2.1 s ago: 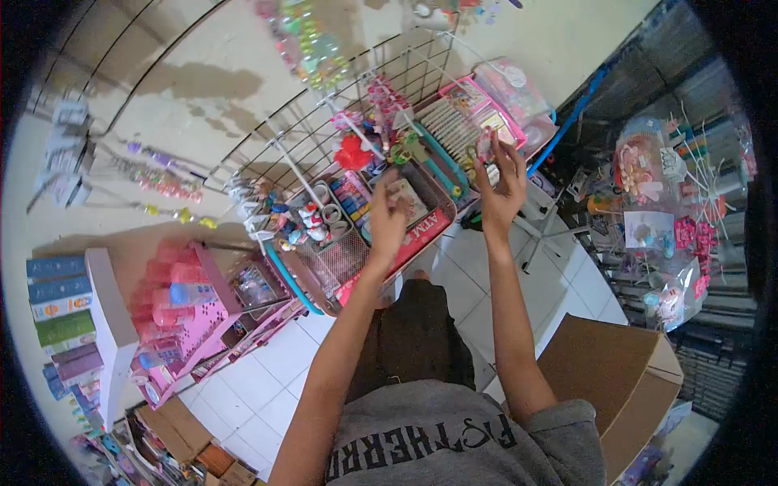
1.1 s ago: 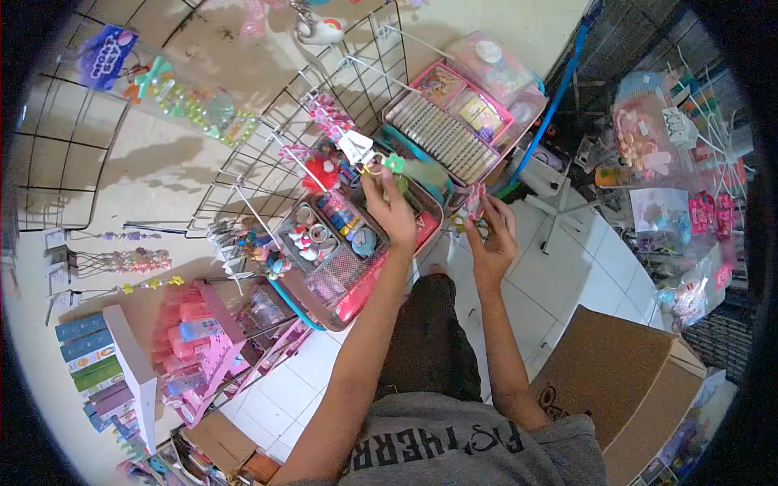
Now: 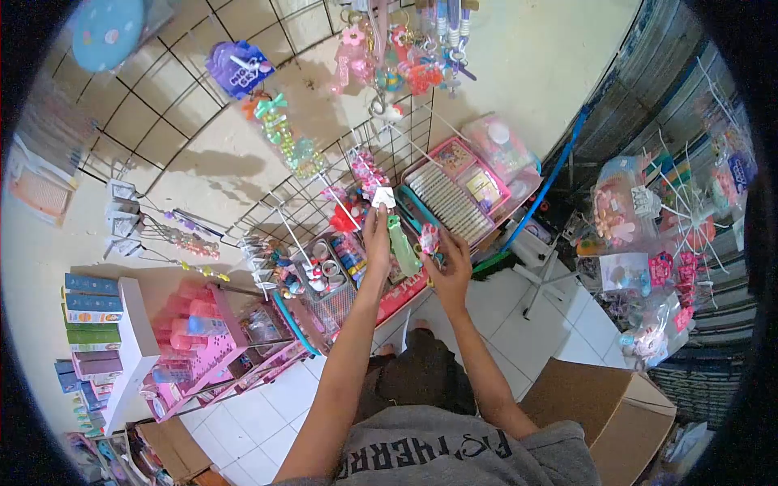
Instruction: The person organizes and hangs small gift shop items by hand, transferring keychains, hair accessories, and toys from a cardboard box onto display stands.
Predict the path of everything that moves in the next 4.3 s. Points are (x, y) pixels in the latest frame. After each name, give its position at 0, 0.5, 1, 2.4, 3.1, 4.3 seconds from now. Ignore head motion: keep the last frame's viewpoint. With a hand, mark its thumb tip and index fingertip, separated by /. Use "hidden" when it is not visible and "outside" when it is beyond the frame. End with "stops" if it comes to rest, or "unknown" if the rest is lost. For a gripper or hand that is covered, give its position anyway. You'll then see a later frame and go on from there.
pink charm keychain: (429, 239) (429, 225) (392, 214) hidden hidden hidden
green strap keychain with white tag: (396, 233) (403, 255) (385, 303) (439, 64) (418, 58) (418, 58)
left hand: (381, 208)/(383, 201) (389, 241)/(390, 239) (362, 275)/(376, 279) (423, 19)/(418, 30) (365, 101)/(375, 90) (568, 446)/(570, 440)
right hand: (425, 256)/(443, 231) (426, 242)/(442, 216) (394, 231)/(405, 203) (434, 24)/(419, 38) (503, 72)/(504, 76) (578, 461)/(580, 456)

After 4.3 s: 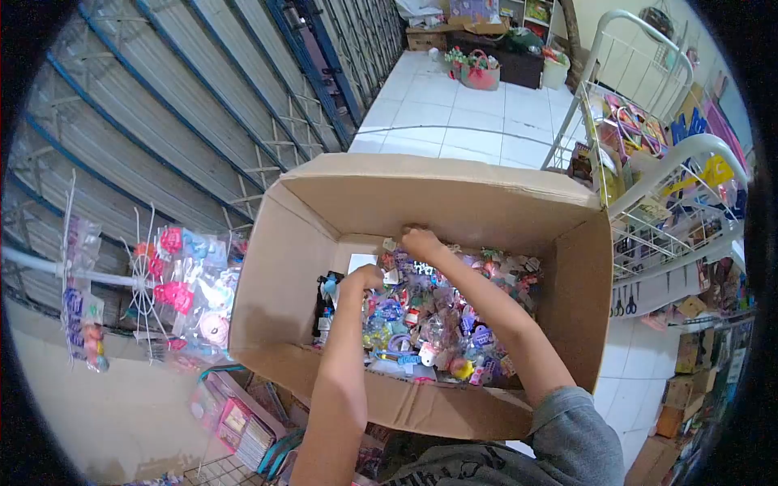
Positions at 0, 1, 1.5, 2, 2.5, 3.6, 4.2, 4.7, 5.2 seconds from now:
yellow fluffy plush keychain: hidden (399, 236) (260, 260) (231, 427) outside outside outside outside outside
blue figurine keychain with white tag: hidden hidden hidden hidden (292, 268) outside outside outside hidden
left hand: (382, 292)/(381, 282) (397, 258)/(389, 237) (281, 269)/(273, 244) (238, 429)/(236, 414) outside/(230, 468) outside outside outside outside
right hand: (406, 246)/(403, 243) (405, 244)/(402, 222) (350, 234)/(350, 228) (334, 289)/(326, 274) (293, 272)/(296, 258) outside outside outside outside

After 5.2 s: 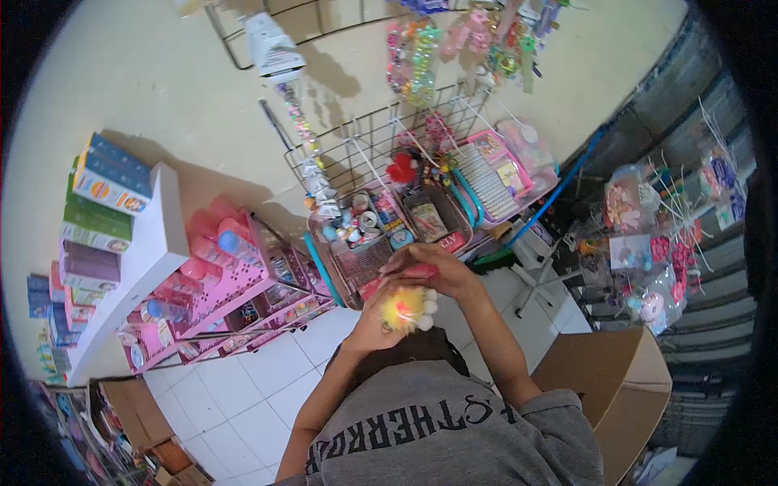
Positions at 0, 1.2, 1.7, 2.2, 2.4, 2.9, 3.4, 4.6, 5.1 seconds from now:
yellow fluffy plush keychain: (406, 309) (423, 207) (405, 170) stops
bunch of small figurine keychains with white tags: hidden hidden hidden hidden hidden hidden hidden (443, 269) (360, 250)
orange figurine keychain with white tag: (586, 396) (586, 396) (586, 396) (586, 396) (586, 396) (586, 396) (593, 407) (564, 170) (414, 194)
left hand: (416, 322)/(414, 286) (367, 280)/(366, 270) (398, 304)/(398, 293) (532, 320)/(538, 309) (629, 365)/(639, 356) (587, 382)/(590, 376) (567, 363)/(568, 358) (430, 246)/(436, 252) (369, 243)/(365, 249)
right hand: (412, 249)/(391, 262) (436, 170)/(431, 165) (406, 138)/(403, 129) (568, 271)/(563, 272) (675, 374)/(670, 356) (581, 403)/(588, 407) (578, 396)/(581, 398) (551, 171)/(531, 168) (427, 197)/(414, 189)

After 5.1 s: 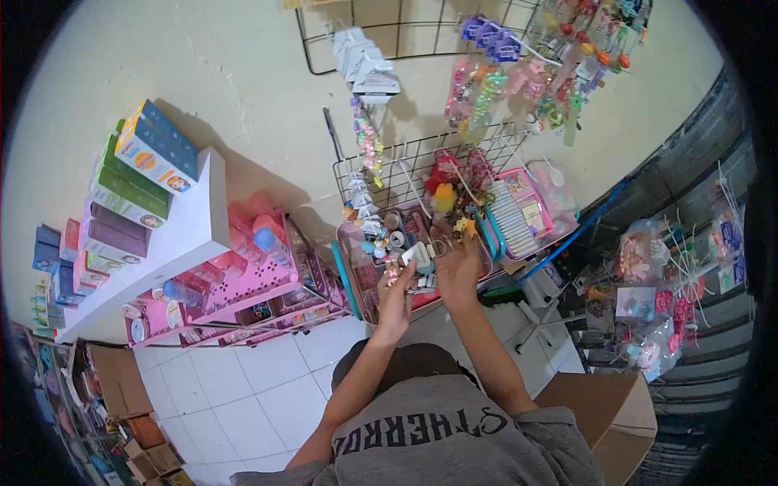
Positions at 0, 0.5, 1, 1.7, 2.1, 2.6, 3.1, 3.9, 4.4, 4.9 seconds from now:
bunch of small figurine keychains with white tags: (399, 270) (371, 262) (364, 244) (347, 244) (361, 270) (369, 278) (371, 272) (354, 261) (369, 250) (370, 237)
orange figurine keychain with white tag: (464, 227) (412, 257) (389, 260) (374, 246) (382, 260) (379, 251) (377, 243) (370, 228) (369, 231) hidden
left hand: (409, 264)/(404, 269) (386, 256)/(381, 261) (373, 236)/(369, 242) (342, 228)/(342, 228) (343, 254)/(347, 250) (351, 263)/(357, 266) (353, 259)/(361, 256) (339, 249)/(344, 247) (348, 244)/(354, 244) (354, 242)/(363, 244)
right hand: (468, 230)/(457, 220) (402, 260)/(402, 251) (382, 243)/(378, 246) (378, 236)/(374, 229) (389, 265)/(390, 256) (387, 249)/(389, 246) (384, 239)/(386, 238) (373, 208)/(380, 206) (382, 251)/(388, 244) (379, 231)/(383, 224)

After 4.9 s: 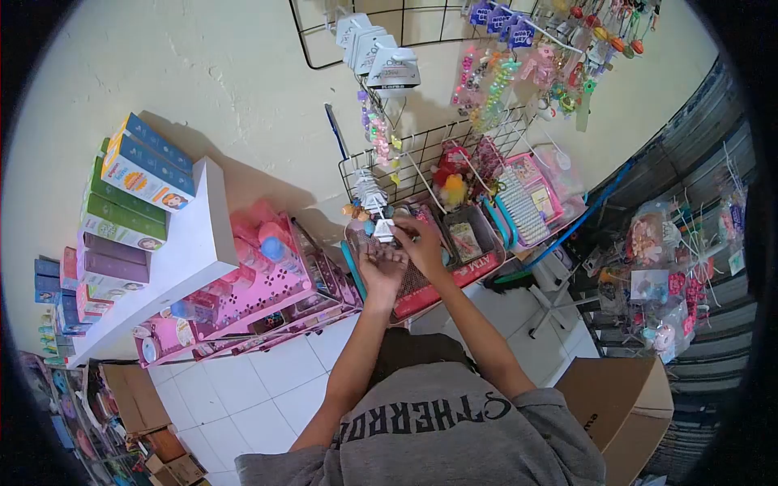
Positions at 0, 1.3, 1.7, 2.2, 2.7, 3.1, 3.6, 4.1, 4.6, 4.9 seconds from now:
pink accessory packet with butterfly header: hidden (601, 429) (590, 421) (635, 457) (666, 440) (680, 403) (649, 353) (627, 347) (625, 357) (653, 349)
white packet with blue flower accessory: hidden (600, 413) (589, 408) (635, 429) (694, 393) (640, 369) (637, 311) (626, 315) (593, 301) (578, 297)
left hand: (366, 243)/(377, 245) (616, 415)/(618, 409) (585, 401)/(598, 398) (639, 412)/(641, 413) (688, 376)/(687, 376) (640, 351)/(639, 344) (625, 334)/(621, 343) (612, 318)/(624, 330) (591, 328)/(586, 344) (577, 323)/(570, 336)
right hand: (393, 231)/(396, 222) (598, 435)/(600, 433) (588, 424)/(589, 428) (621, 469)/(620, 471) (646, 460)/(642, 468) (656, 428)/(660, 434) (635, 398)/(637, 403) (661, 372)/(674, 358) (660, 340)/(665, 321) (667, 338)/(669, 325)

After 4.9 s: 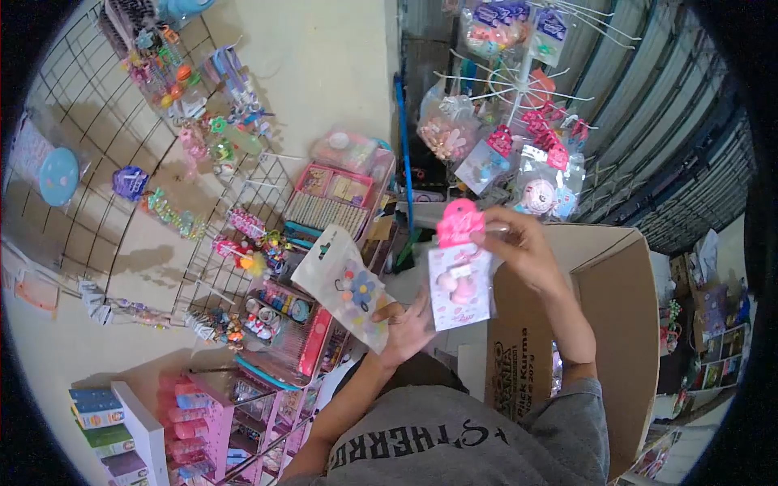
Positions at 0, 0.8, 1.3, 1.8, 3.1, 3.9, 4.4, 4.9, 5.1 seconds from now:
pink accessory packet with butterfly header: (459, 275) (510, 264) (518, 255) (522, 266) (523, 179) (524, 181) (530, 174) stops
white packet with blue flower accessory: (348, 288) (508, 127) (496, 116) (464, 112) (452, 125) (449, 116) (444, 145) (639, 159) (644, 157)
left hand: (378, 303)/(381, 318) (489, 145)/(506, 140) (478, 129)/(500, 132) (454, 119)/(467, 109) (431, 137)/(439, 128) (425, 134)/(441, 126) (471, 178)/(457, 188) (481, 134)/(474, 121) (476, 120)/(473, 118)
right hand: (471, 247)/(466, 229) (529, 248)/(531, 238) (527, 229)/(528, 216) (536, 243)/(536, 225) (545, 155)/(546, 163) (543, 151)/(543, 161) (501, 139)/(500, 108) (664, 178)/(670, 170) (661, 174)/(663, 172)

